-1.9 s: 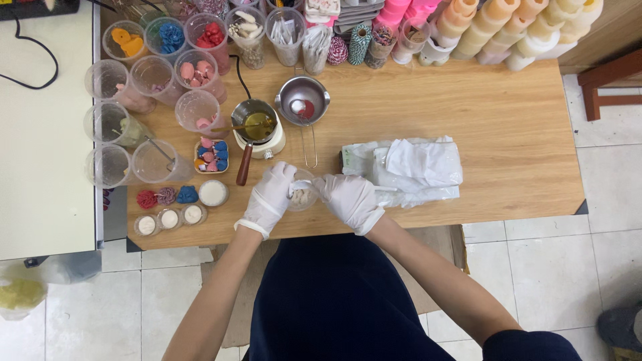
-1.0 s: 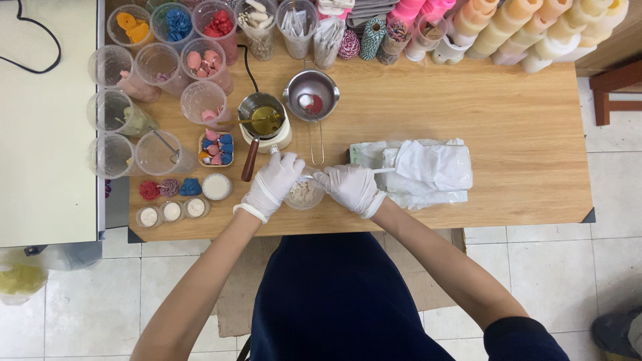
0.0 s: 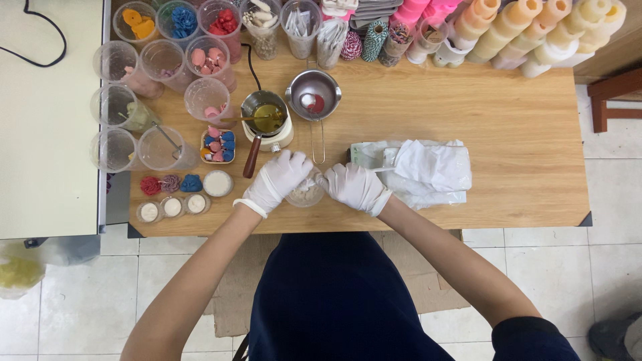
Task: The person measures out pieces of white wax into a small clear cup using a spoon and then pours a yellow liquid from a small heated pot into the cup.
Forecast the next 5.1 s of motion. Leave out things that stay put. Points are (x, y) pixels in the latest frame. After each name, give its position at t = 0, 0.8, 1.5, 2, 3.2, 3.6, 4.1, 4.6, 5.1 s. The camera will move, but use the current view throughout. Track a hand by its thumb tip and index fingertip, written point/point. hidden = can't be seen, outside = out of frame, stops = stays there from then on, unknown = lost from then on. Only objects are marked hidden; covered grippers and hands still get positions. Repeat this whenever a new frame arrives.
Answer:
small glass jar of white wax: (302, 178) (287, 174) (290, 172) (294, 173) (285, 173) (287, 176) (287, 178) stops
white plastic spoon: (320, 180) (321, 167) (317, 176) (314, 178) (319, 184) stops
left hand: (300, 173)/(303, 166) (294, 186)/(286, 162) (298, 177)/(290, 159) (302, 173)/(292, 160) (287, 171)/(282, 158) (293, 181)/(283, 163) (292, 191)/(291, 166) (302, 189)/(293, 165) (305, 192)/(293, 165)
right hand: (333, 178)/(324, 170) (334, 169)/(333, 167) (332, 178)/(331, 178) (321, 180)/(318, 175) (333, 183)/(325, 175) (339, 182)/(319, 168) (327, 180)/(329, 175) (327, 180)/(335, 181) (329, 181)/(334, 179)

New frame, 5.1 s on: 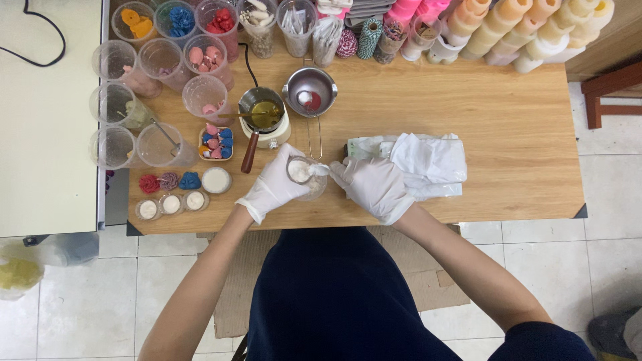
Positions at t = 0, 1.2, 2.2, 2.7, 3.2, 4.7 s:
small glass jar of white wax: (299, 170) (298, 185) (297, 180) (294, 172) (301, 180) (307, 177)
white plastic spoon: (330, 171) (321, 183) (319, 179) (326, 179) (327, 184) (340, 183)
left hand: (313, 185)/(299, 158) (314, 195)/(309, 177) (293, 177)/(296, 169) (298, 179)/(295, 160) (319, 192)/(305, 164) (328, 189)/(313, 164)
right hand: (338, 172)/(343, 169) (331, 182)/(331, 179) (320, 182)/(322, 173) (344, 177)/(340, 174) (344, 185)/(338, 176) (351, 187)/(350, 177)

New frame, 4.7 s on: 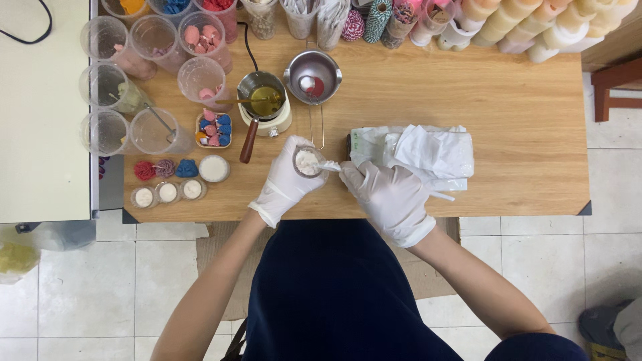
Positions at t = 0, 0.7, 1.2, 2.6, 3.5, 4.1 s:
white plastic spoon: (340, 168) (337, 169) (332, 171) (326, 159) (323, 167) (328, 165)
left hand: (329, 174)/(313, 149) (331, 174)/(315, 148) (310, 166)/(311, 148) (319, 172)/(299, 131) (322, 163)/(303, 144) (316, 167)/(306, 147)
right hand: (351, 173)/(350, 162) (352, 171)/(346, 161) (340, 172)/(338, 169) (339, 162)/(342, 162) (340, 171)/(339, 171) (334, 167)/(329, 163)

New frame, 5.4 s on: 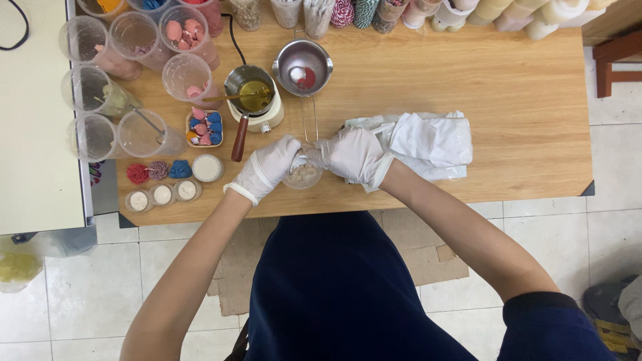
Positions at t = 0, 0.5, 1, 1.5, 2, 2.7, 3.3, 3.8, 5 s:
small glass jar of white wax: (297, 160) (298, 157) (299, 156) (299, 154) (279, 147) (291, 149) (291, 150) (290, 157) (287, 156)
left hand: (297, 160)/(295, 149) (294, 157)/(294, 148) (294, 156)/(296, 148) (299, 157)/(299, 148) (288, 149)/(281, 131) (303, 158)/(287, 131) (308, 160)/(289, 133) (307, 161)/(288, 139) (298, 164)/(286, 140)
right hand: (324, 157)/(311, 149) (322, 161)/(311, 147) (325, 159)/(309, 146) (314, 159)/(325, 150) (336, 152)/(328, 145) (332, 147)/(329, 146) (332, 154)/(329, 153) (309, 155)/(327, 156) (318, 153)/(335, 157)

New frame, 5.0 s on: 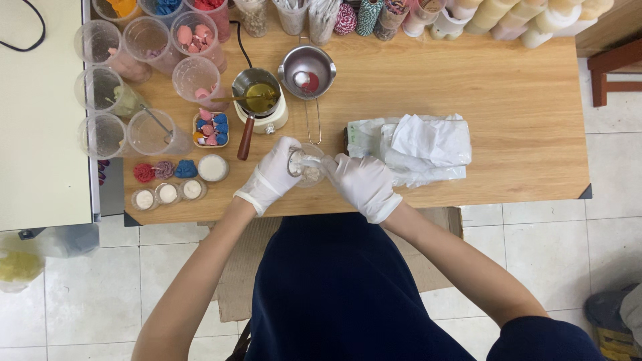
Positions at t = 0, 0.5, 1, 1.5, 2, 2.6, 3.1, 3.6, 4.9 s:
white plastic spoon: (322, 161) (319, 165) (317, 163) (320, 165) (319, 165) (306, 102) (277, 85) (286, 92) (311, 164)
right hand: (326, 163)/(343, 168) (336, 169)/(335, 169) (325, 163)/(326, 161) (325, 163)/(332, 162) (317, 167)/(337, 164) (306, 109)/(308, 101) (285, 90)/(278, 77) (287, 99)/(286, 97) (317, 170)/(314, 165)

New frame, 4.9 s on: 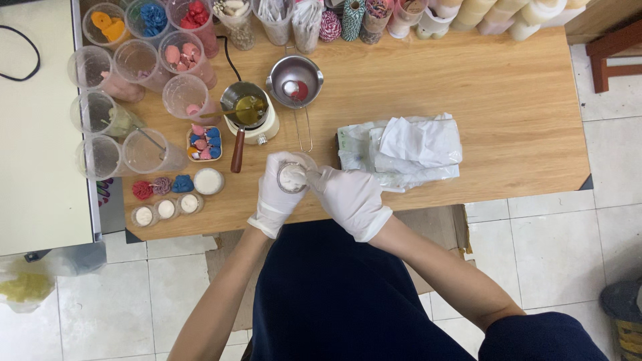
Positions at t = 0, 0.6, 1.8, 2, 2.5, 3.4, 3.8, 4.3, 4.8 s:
small glass jar of white wax: (292, 178) (297, 182) (300, 176) (296, 174) (292, 174) (309, 178) (312, 173) (318, 175) (317, 173)
white plastic spoon: (312, 175) (313, 174) (320, 176) (317, 177) (322, 174) (330, 179) (335, 168) (334, 175) (333, 176)
left hand: (315, 179)/(295, 159) (305, 180)/(297, 163) (294, 174)/(297, 164) (294, 171)/(293, 162) (300, 186)/(297, 165) (305, 196)/(308, 173) (316, 191)/(316, 168) (324, 189)/(324, 169) (328, 186)/(325, 168)
right hand: (319, 180)/(315, 176) (314, 172)/(316, 164) (325, 170)/(333, 172) (315, 173)/(331, 175) (327, 181)/(324, 173) (343, 177)/(322, 171) (342, 176)/(340, 168) (336, 177)/(338, 170) (336, 179)/(335, 172)

